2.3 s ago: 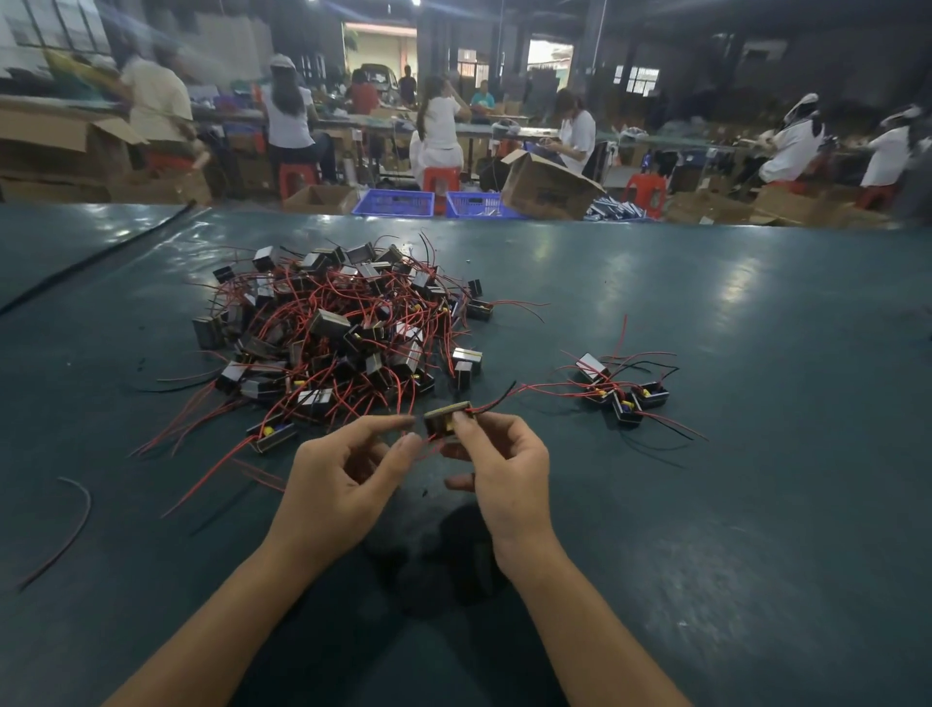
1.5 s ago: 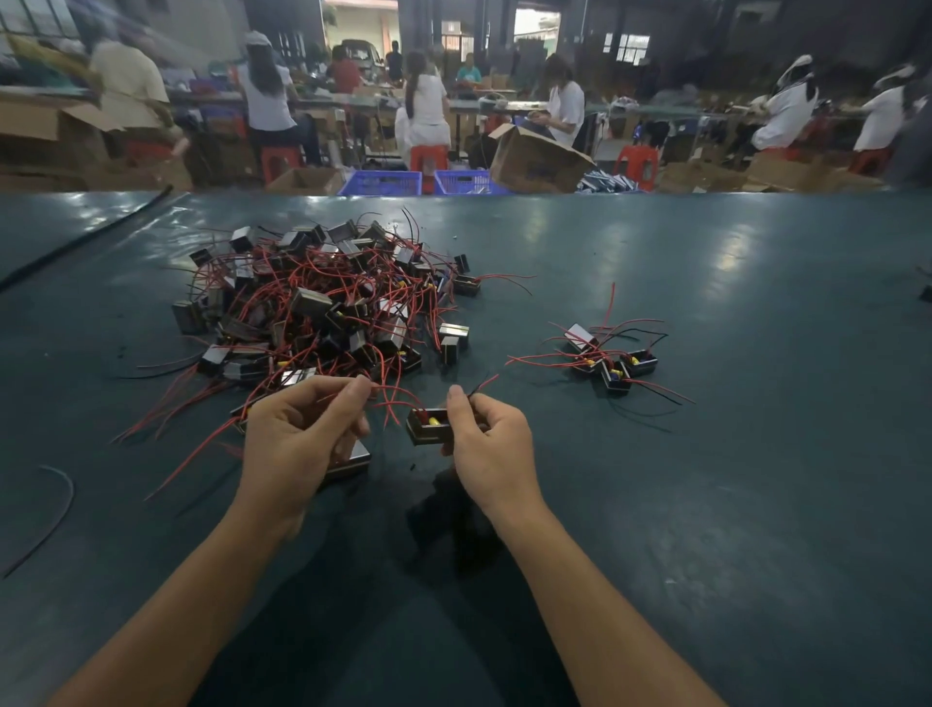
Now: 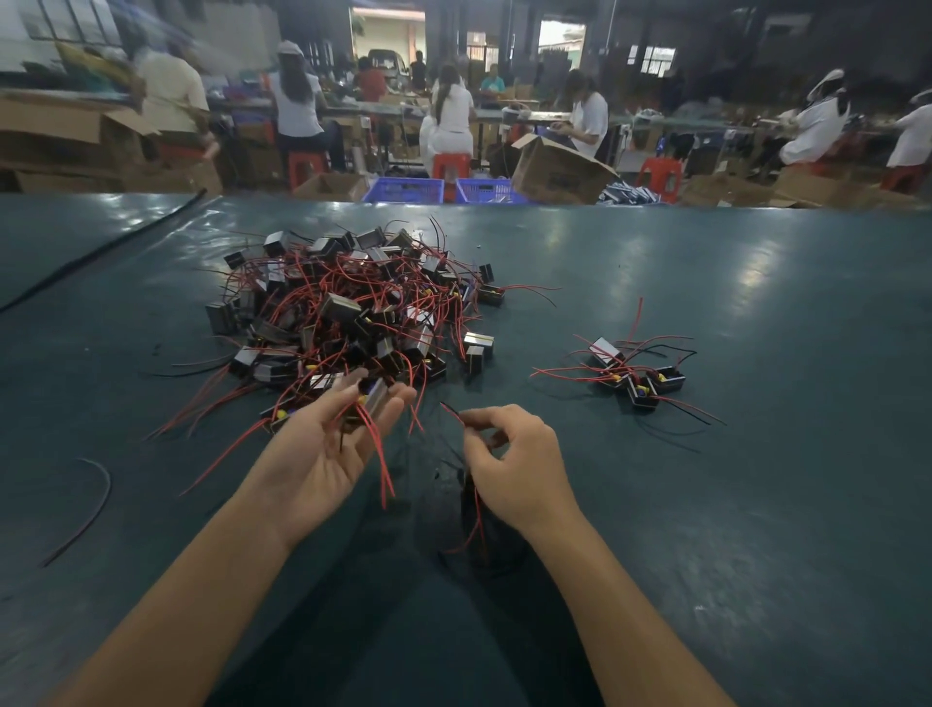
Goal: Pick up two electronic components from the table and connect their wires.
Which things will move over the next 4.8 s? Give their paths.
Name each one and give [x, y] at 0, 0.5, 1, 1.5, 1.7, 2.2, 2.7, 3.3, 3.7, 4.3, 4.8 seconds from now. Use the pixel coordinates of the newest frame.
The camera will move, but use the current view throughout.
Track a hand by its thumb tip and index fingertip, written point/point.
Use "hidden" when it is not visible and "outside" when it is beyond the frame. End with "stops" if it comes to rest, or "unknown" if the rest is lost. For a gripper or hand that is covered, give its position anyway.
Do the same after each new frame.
black box-shaped electronic component with red and black wires: hidden [479, 464] [482, 464] [482, 468] [484, 469] [465, 480] stops
black box-shaped electronic component with red and black wires: [370, 399] [380, 416] [394, 422] [372, 432] [393, 468] [389, 493] [393, 502] [412, 499] [413, 461] [387, 472] [397, 481]
left hand: [363, 385]/[382, 371] [366, 408]/[402, 383] [403, 398]/[381, 399] [403, 416]/[392, 415] [403, 421]/[410, 417] [391, 416]/[396, 397] [392, 381]/[421, 405] [411, 403]/[420, 383] [390, 422]/[400, 427] [394, 411]/[401, 431] [399, 424]/[365, 384]
right hand: [467, 428]/[455, 416] [473, 418]/[466, 417] [478, 399]/[475, 402] [481, 394]/[473, 408] [482, 394]/[475, 407] [521, 391]/[518, 384] [450, 441]/[450, 415] [427, 416]/[436, 432] [436, 414]/[437, 422] [398, 459]/[403, 453] [380, 458]/[382, 470]

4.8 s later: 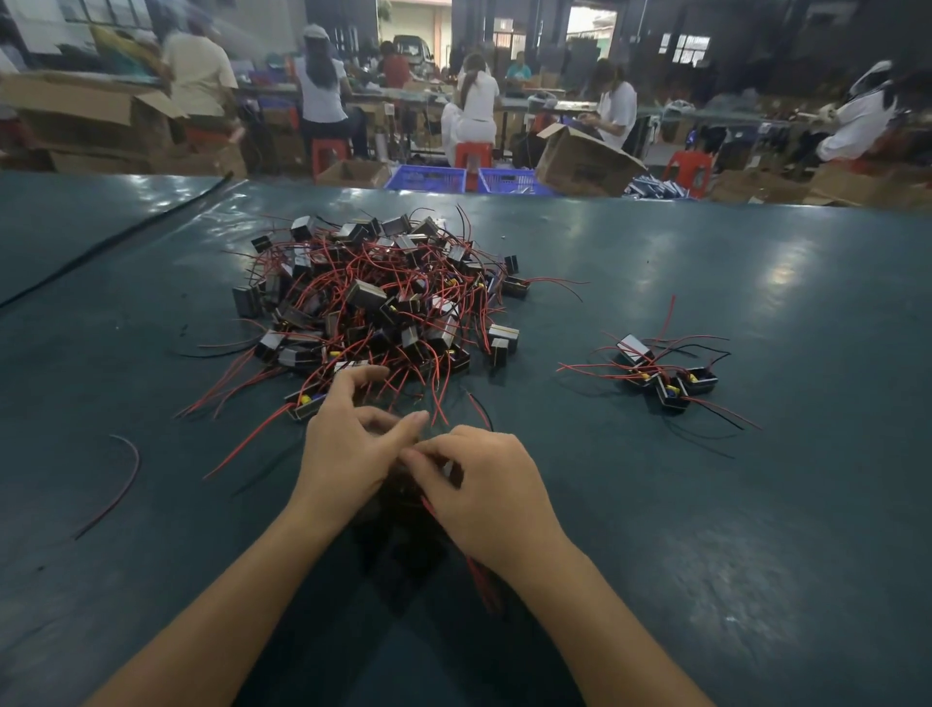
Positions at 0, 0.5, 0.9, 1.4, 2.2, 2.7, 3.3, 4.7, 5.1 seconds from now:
black box-shaped electronic component with red and black wires: [494, 476] [494, 476] [494, 476] [480, 481] [493, 511] [493, 516] [454, 505] [440, 505] [439, 504]
black box-shaped electronic component with red and black wires: [420, 473] [430, 484] [420, 487] [434, 495] [422, 502] [417, 504] stops
left hand: [424, 415]/[390, 374] [453, 426]/[463, 420] [443, 405]/[446, 410] [455, 424]/[465, 439] [469, 436]/[484, 441] [462, 431]/[482, 443] [464, 436]/[478, 446] [454, 449]/[467, 453] [468, 454]/[475, 454]
right hand: [406, 449]/[406, 461] [439, 428]/[428, 456] [479, 418]/[478, 405] [476, 437]/[478, 417] [468, 423]/[450, 415] [463, 422]/[469, 398] [469, 433]/[489, 418] [461, 447]/[464, 443] [470, 438]/[470, 441]

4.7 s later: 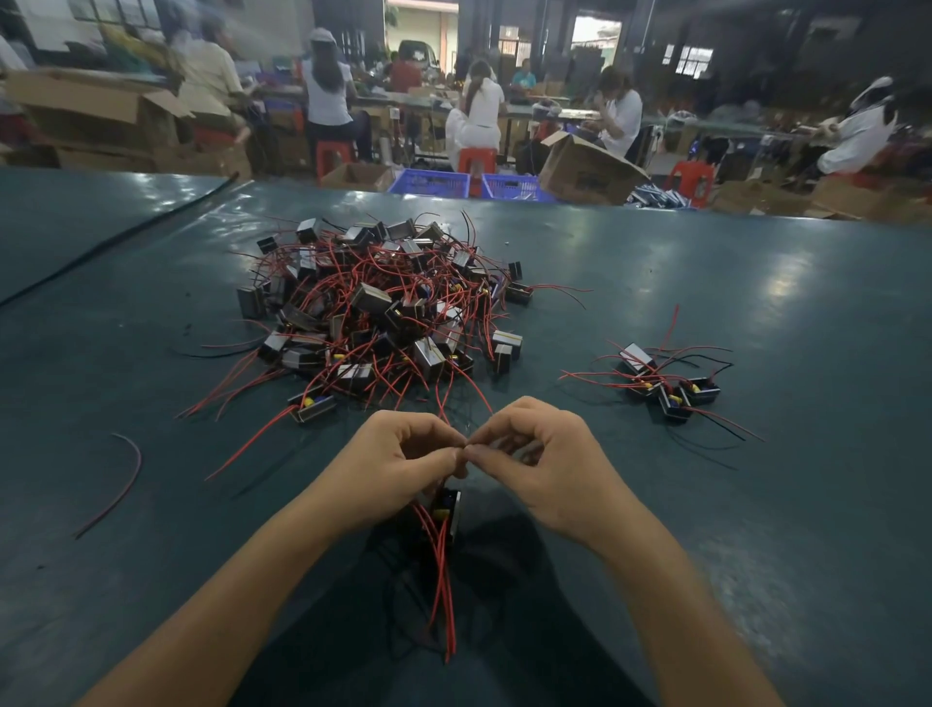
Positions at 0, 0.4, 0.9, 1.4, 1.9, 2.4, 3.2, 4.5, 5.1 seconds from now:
black box-shaped electronic component with red and black wires: [446, 510] [445, 510] [448, 510] [449, 510] [449, 510] [452, 508] [435, 501] [432, 510] [433, 496]
left hand: [458, 454]/[471, 458] [472, 459]/[479, 460] [470, 456]/[472, 431] [479, 462]/[481, 451] [476, 456]/[472, 456] [476, 455]/[475, 456] [465, 445]/[463, 442] [461, 450]/[457, 448] [459, 450]/[454, 443]
right hand: [465, 452]/[468, 449] [474, 443]/[475, 446] [469, 450]/[470, 451] [477, 447]/[478, 452] [477, 451]/[473, 437] [483, 460]/[473, 442] [469, 433]/[479, 464] [469, 436]/[470, 471] [471, 447]/[477, 462]

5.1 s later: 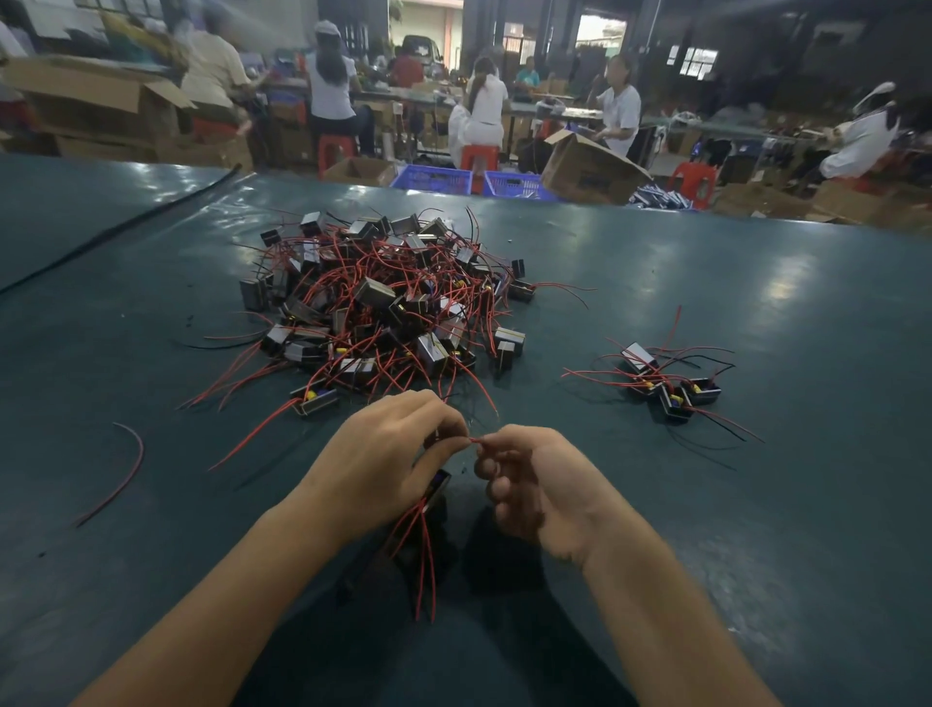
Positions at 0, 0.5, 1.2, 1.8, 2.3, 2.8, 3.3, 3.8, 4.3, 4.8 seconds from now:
black box-shaped electronic component with red and black wires: [435, 490] [443, 492] [454, 499] [468, 491] [476, 490] [479, 497] [473, 499] [472, 501] [469, 505] [474, 516]
black box-shaped electronic component with red and black wires: hidden [418, 505] [433, 492] [408, 482] [411, 481] [420, 491] [422, 489] [426, 492] [425, 496] [429, 514]
left hand: [462, 444]/[457, 438] [465, 434]/[469, 430] [468, 437]/[477, 427] [449, 403]/[452, 407] [429, 386]/[441, 382] [447, 414]/[453, 412] [457, 419]/[466, 417] [461, 424]/[468, 421] [465, 437]/[473, 431] [475, 452]/[486, 452]
right hand: [474, 442]/[480, 456] [468, 428]/[477, 433] [456, 444]/[458, 433] [470, 425]/[462, 426] [475, 415]/[466, 410] [468, 425]/[457, 408] [460, 421]/[458, 414] [469, 418]/[462, 417] [469, 417]/[460, 414] [473, 429]/[468, 433]

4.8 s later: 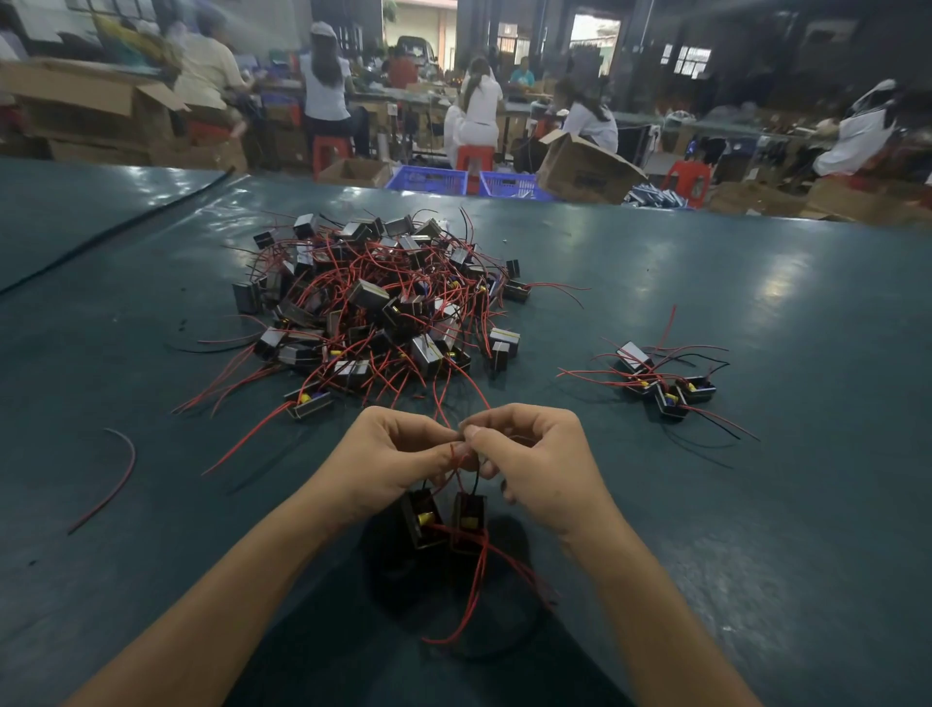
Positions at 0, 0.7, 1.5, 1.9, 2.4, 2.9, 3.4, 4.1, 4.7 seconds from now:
black box-shaped electronic component with red and black wires: [467, 519] [470, 522] [475, 538] [470, 541] [471, 539] [473, 526] [462, 527] [460, 517] [458, 535]
left hand: [468, 454]/[479, 454] [470, 452]/[472, 466] [488, 461]/[483, 465] [477, 456]/[473, 467] [478, 461]/[473, 468] [477, 448]/[484, 461] [471, 448]/[476, 464] [470, 434]/[478, 443] [465, 446]/[479, 471]
right hand: [466, 431]/[460, 436] [466, 429]/[452, 426] [477, 445]/[457, 440] [461, 436]/[461, 441] [466, 432]/[477, 457] [471, 419]/[474, 463] [470, 427]/[471, 433] [474, 415]/[476, 443] [459, 442]/[469, 449]

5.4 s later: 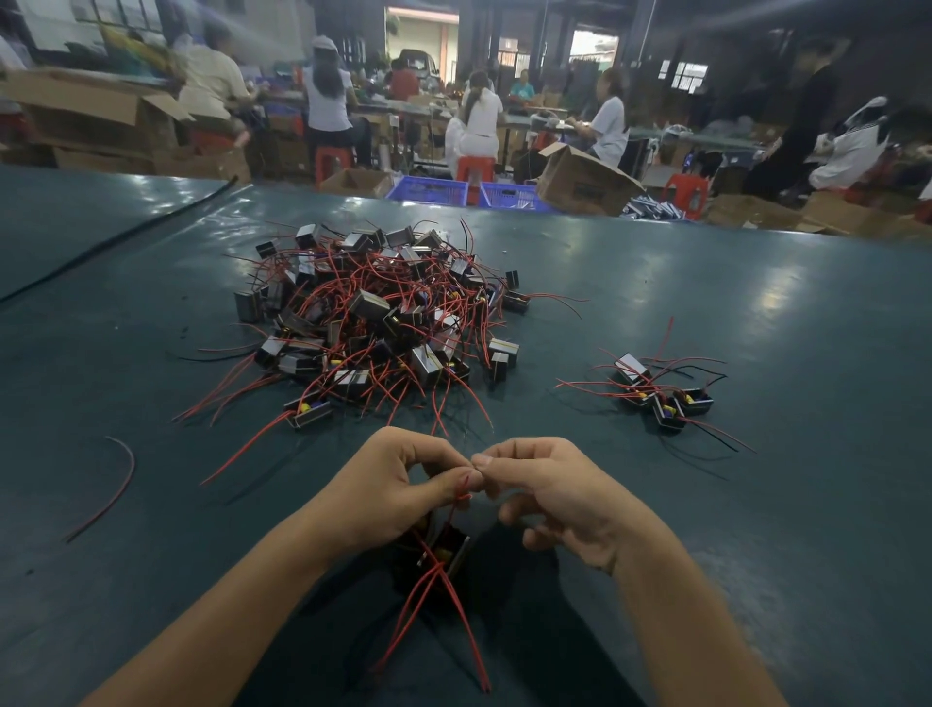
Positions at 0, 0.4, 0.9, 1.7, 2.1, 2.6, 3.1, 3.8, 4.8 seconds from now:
black box-shaped electronic component with red and black wires: [447, 551] [441, 541] [441, 549] [443, 548] [432, 554] [417, 558] [421, 547] [427, 535] [430, 532]
black box-shaped electronic component with red and black wires: [417, 536] [408, 531] [408, 538] [414, 522] [411, 522] [401, 530] [396, 531] [407, 520] [404, 514]
left hand: [483, 477]/[490, 486] [474, 460]/[476, 477] [468, 474]/[474, 484] [461, 463]/[470, 486] [463, 475]/[472, 495] [468, 478]/[469, 502] [463, 467]/[466, 482] [460, 458]/[459, 472] [458, 455]/[469, 465]
right hand: [466, 459]/[472, 476] [467, 454]/[468, 470] [469, 455]/[476, 486] [470, 459]/[465, 467] [458, 464]/[464, 479] [458, 457]/[461, 477] [461, 451]/[456, 467] [460, 436]/[457, 458] [460, 446]/[462, 461]

